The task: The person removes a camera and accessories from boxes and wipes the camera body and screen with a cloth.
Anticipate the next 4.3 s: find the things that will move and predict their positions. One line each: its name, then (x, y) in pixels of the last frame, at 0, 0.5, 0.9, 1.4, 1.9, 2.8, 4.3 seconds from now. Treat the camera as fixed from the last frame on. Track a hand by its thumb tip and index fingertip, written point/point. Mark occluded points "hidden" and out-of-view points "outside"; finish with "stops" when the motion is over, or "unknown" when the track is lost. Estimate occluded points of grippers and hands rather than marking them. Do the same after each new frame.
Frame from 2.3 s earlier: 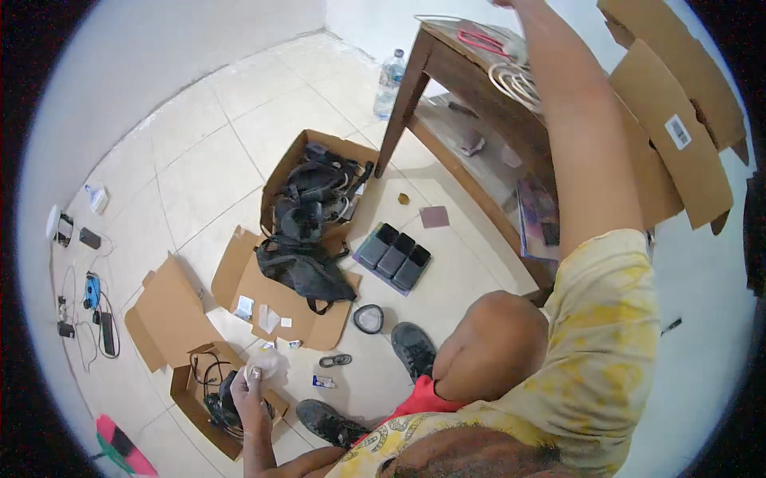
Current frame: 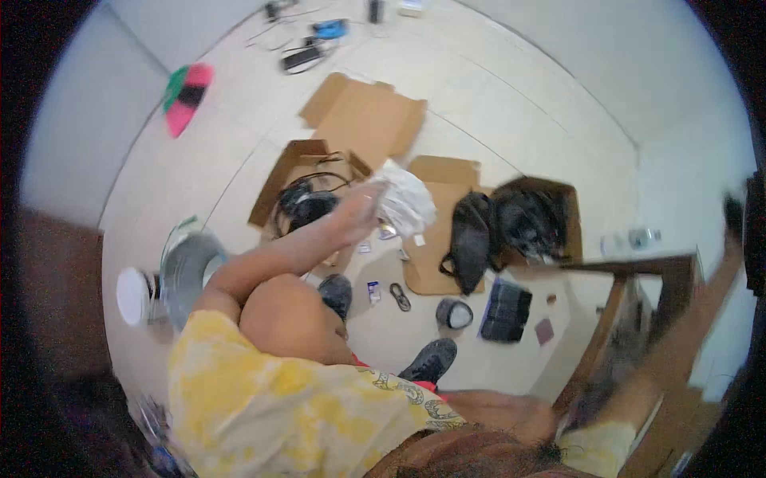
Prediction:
black and grey power bank: (733, 215) (416, 177) (412, 227) (422, 182) (436, 212) (432, 227) (406, 216)
white wiping cloth: (403, 198) (403, 120) (440, 166) (396, 168) (453, 171) (460, 173) (417, 172)
left hand: (375, 185)/(389, 188) (389, 167)/(398, 137) (432, 210)/(438, 153) (396, 191)/(409, 160) (426, 240)/(441, 179) (433, 268)/(460, 192) (411, 170)/(413, 157)
right hand: (735, 164)/(728, 146) (447, 166)/(420, 152) (430, 181)/(435, 164) (458, 177)/(432, 159) (472, 187)/(445, 170) (475, 197)/(461, 181) (419, 191)/(427, 174)

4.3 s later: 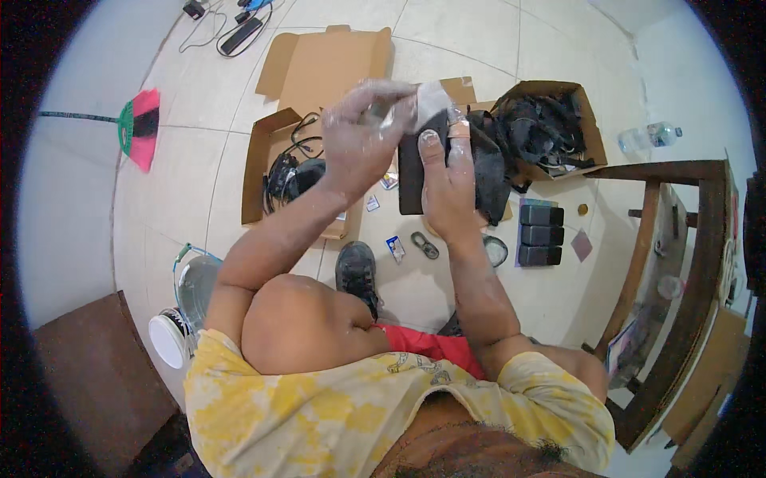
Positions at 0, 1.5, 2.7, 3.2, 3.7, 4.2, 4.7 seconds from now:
black and grey power bank: (420, 165) (420, 150) (428, 162) (461, 141) (493, 127) (476, 147) (450, 151)
white wiping cloth: (421, 108) (367, 95) (431, 114) (456, 128) (464, 144) (478, 111) (450, 120)
left hand: (412, 107)/(411, 89) (358, 83)/(363, 65) (415, 104)/(434, 93) (434, 168)/(444, 124) (460, 243)/(476, 163) (473, 203)/(478, 101) (435, 149)/(448, 109)
right hand: (429, 131)/(433, 106) (448, 119)/(436, 98) (464, 127)/(428, 111) (496, 123)/(460, 104) (520, 137)/(493, 117) (477, 140)/(493, 101) (430, 177)/(457, 125)

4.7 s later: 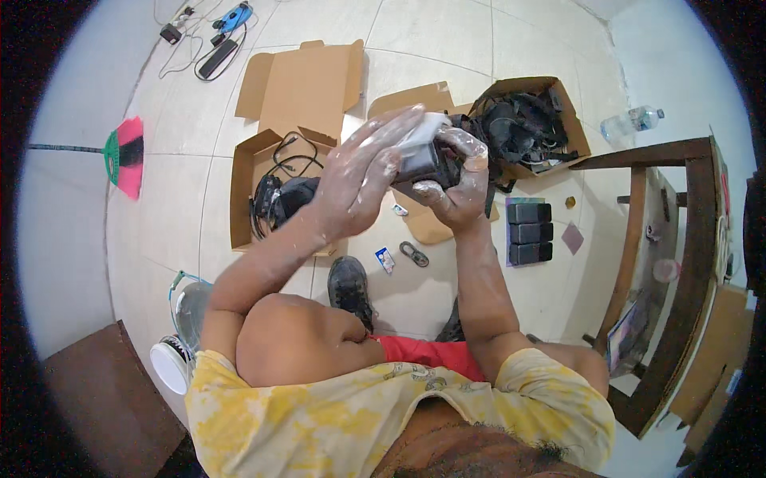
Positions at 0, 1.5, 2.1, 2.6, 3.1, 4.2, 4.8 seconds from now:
black and grey power bank: (426, 161) (424, 162) (446, 167) (450, 163) (462, 153) (456, 155) (466, 150)
white wiping cloth: (421, 131) (392, 149) (443, 131) (435, 130) (436, 151) (430, 140) (416, 178)
left hand: (409, 163)/(420, 120) (377, 146)/(395, 147) (450, 205)/(451, 135) (426, 169)/(430, 132) (453, 221)/(444, 150) (422, 176)/(424, 136) (417, 243)/(427, 156)
right hand: (407, 190)/(432, 135) (442, 126)/(425, 123) (472, 135)/(444, 120) (478, 135)/(453, 127) (481, 139)/(449, 124) (493, 136)/(459, 122) (492, 132)/(457, 112)

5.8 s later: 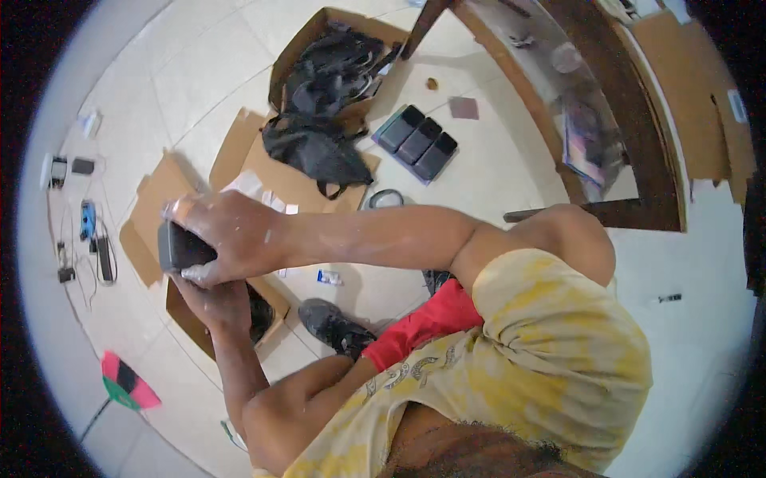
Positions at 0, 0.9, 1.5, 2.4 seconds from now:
black and grey power bank: (186, 245) (319, 219) (310, 219) (317, 223)
white wiping cloth: (245, 191) (319, 264) (316, 258) (332, 259)
pink booklet: (582, 146) (582, 146) (572, 119) (472, 203)
left hand: (179, 262)/(192, 237) (291, 232)/(298, 222) (276, 244)/(285, 223) (284, 245)/(284, 223)
right hand: (194, 276)/(175, 215) (445, 118)/(447, 87) (564, 138)/(576, 133) (489, 207)/(489, 198)

